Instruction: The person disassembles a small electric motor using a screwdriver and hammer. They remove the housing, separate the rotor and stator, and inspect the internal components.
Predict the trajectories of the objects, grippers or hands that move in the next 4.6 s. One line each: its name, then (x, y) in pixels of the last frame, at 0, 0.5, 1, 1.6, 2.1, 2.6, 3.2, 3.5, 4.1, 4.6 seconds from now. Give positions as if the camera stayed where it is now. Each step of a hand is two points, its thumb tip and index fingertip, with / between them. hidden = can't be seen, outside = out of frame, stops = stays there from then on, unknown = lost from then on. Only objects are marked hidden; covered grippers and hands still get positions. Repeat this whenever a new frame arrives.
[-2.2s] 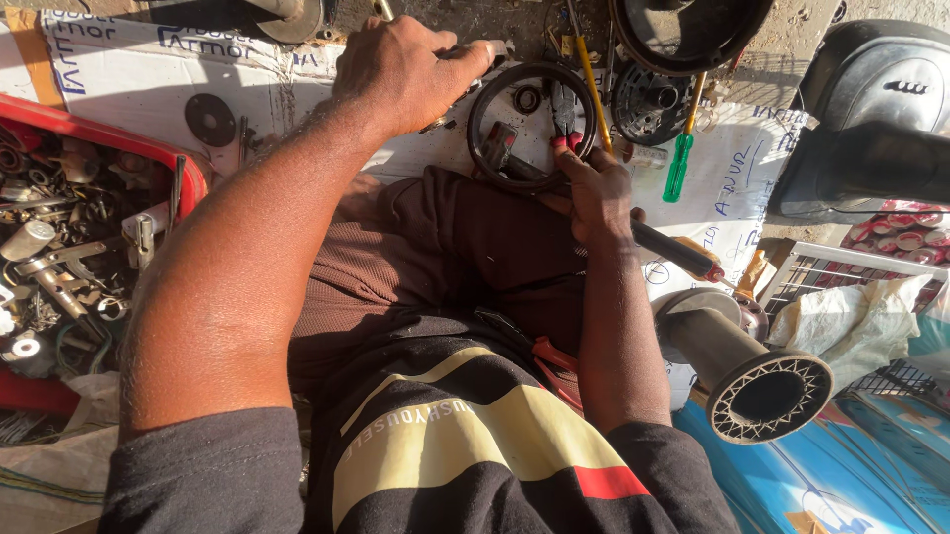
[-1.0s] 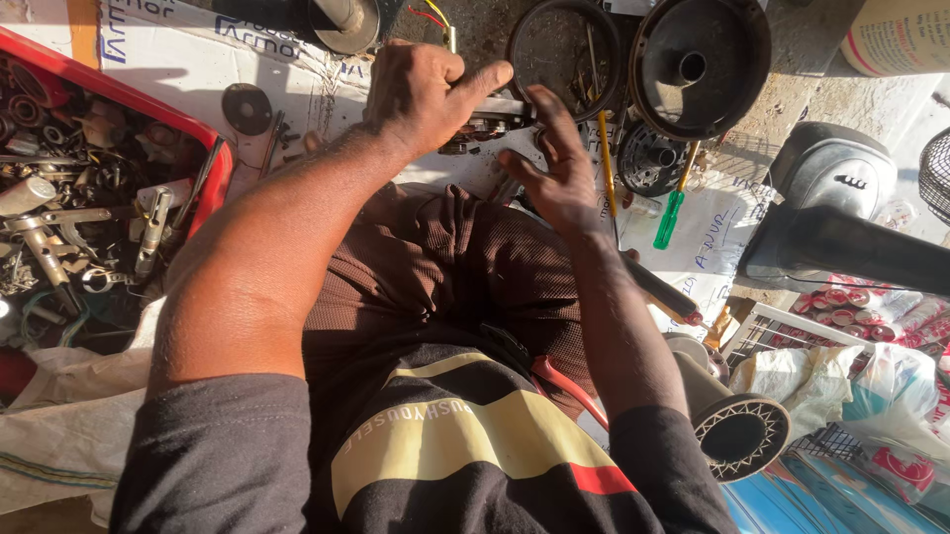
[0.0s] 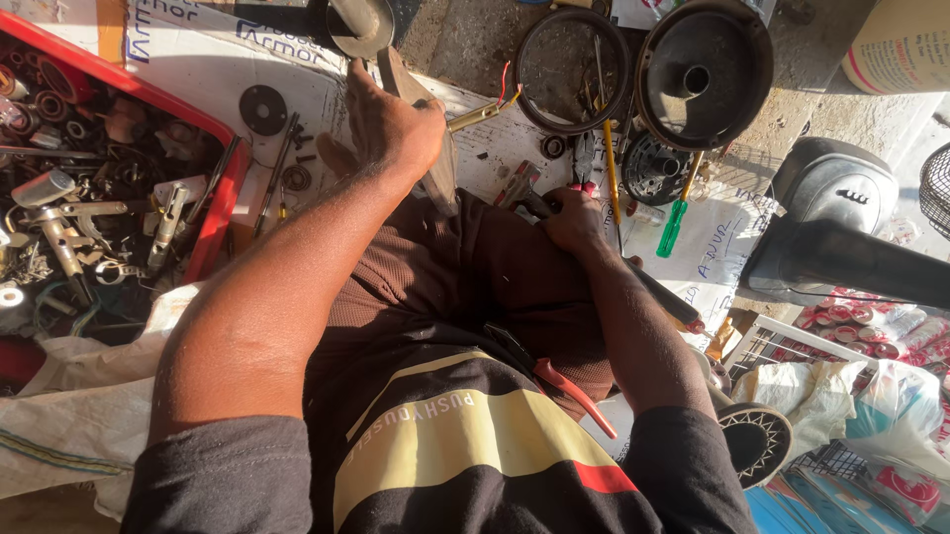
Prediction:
hammer with long dark handle: (591, 240) (584, 234) (574, 235) (575, 236) (575, 238) (601, 246) (556, 251) (534, 254) (571, 239) (541, 247)
round metal motor housing cover: (419, 133) (409, 137) (406, 135) stops
left hand: (435, 100)/(347, 50) (420, 107)/(364, 74) (418, 107)/(343, 66) (416, 106)/(348, 56) (411, 109)/(354, 59) (413, 110)/(353, 59) (413, 103)/(360, 54) (414, 103)/(364, 59) (411, 102)/(368, 60) (409, 106)/(360, 67)
right hand: (539, 220)/(546, 198) (541, 216)/(554, 190) (552, 122)/(558, 116) (494, 123)/(486, 129) (527, 173)/(541, 165) (578, 196)/(587, 161) (554, 172)/(561, 145) (558, 165)/(551, 163) (588, 163)/(601, 137) (558, 160)/(565, 144)

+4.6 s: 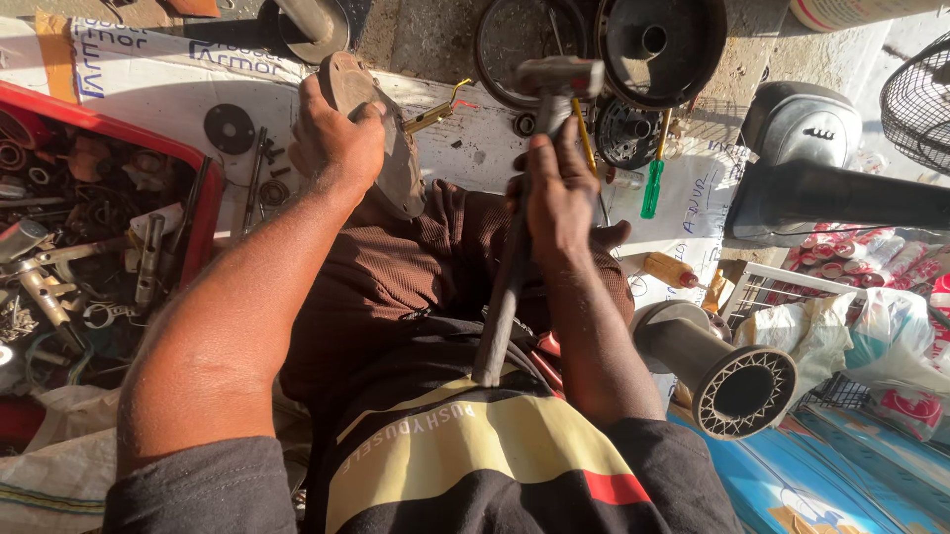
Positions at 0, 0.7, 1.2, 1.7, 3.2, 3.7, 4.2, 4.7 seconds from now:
hammer with long dark handle: (522, 223) (534, 214) (525, 212) (504, 228) (525, 212) (554, 192) (538, 198) (526, 189)
round metal motor housing cover: (374, 135) (368, 124) (371, 129) (369, 122) (369, 118) (365, 113) (366, 123) (374, 119)
copper-wound stator with shaft and wires: (386, 135) (380, 125) (383, 131) (381, 124) (381, 118) (377, 115) (376, 125) (386, 119)
left hand: (375, 112)/(321, 83) (366, 105)/(316, 78) (368, 102)/(314, 72) (366, 100)/(315, 71) (363, 94)/(312, 65) (367, 94)/(320, 70) (371, 92)/(319, 55) (380, 89)/(320, 50)
right hand: (526, 136)/(531, 122) (540, 137)/(556, 107) (532, 134)/(544, 111) (509, 136)/(505, 126) (524, 136)/(533, 111) (573, 114)/(577, 94) (562, 118)/(559, 109) (557, 106)/(544, 101)

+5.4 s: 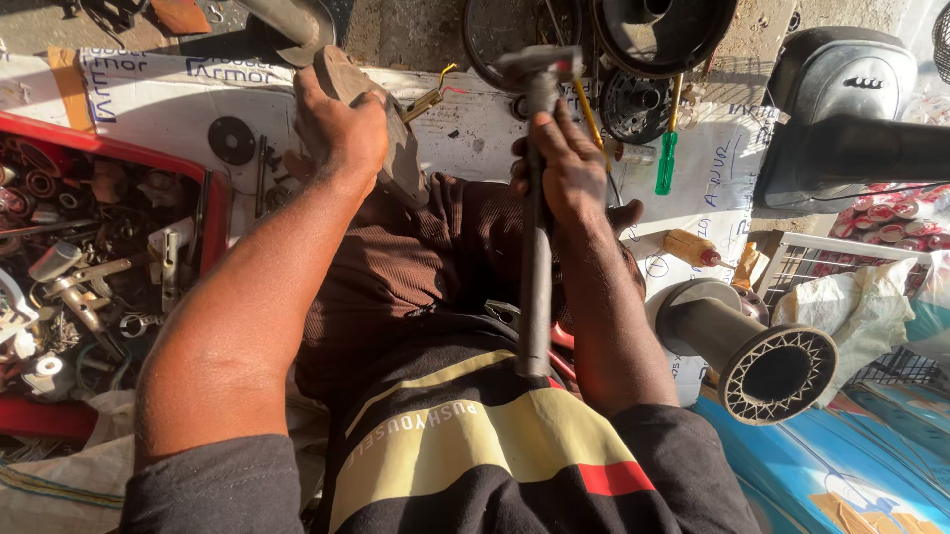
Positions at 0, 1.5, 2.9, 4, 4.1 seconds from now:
hammer with long dark handle: (537, 215) (534, 262) hidden hidden hidden
round metal motor housing cover: (374, 126) (427, 113) (390, 157) outside outside
copper-wound stator with shaft and wires: (386, 126) (411, 137) (124, 410) (276, 432) (273, 437)
left hand: (373, 107)/(322, 77) (448, 90)/(372, 48) outside/(50, 340) (253, 518)/(173, 355) (257, 506)/(175, 355)
right hand: (540, 123)/(542, 103) (449, 184)/(456, 131) (438, 184)/(438, 177) (319, 413)/(294, 252) (340, 435)/(314, 262)

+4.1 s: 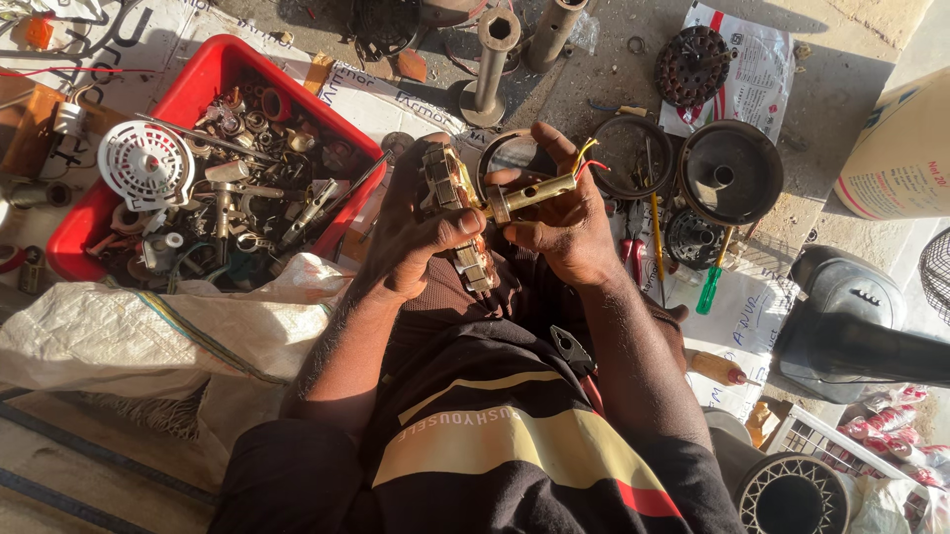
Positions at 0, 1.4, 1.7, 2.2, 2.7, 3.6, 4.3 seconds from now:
left hand: (471, 225)/(444, 142) (460, 188)/(447, 159) (448, 181)/(443, 165) (428, 206)/(461, 162) (402, 190)/(443, 158) (415, 179)/(460, 172) (430, 177)/(463, 172)
right hand: (518, 232)/(544, 140) (577, 186)/(537, 168) (595, 185)/(551, 181) (511, 255)/(537, 171) (560, 247)/(567, 196) (548, 228)/(541, 204) (576, 219)/(554, 211)

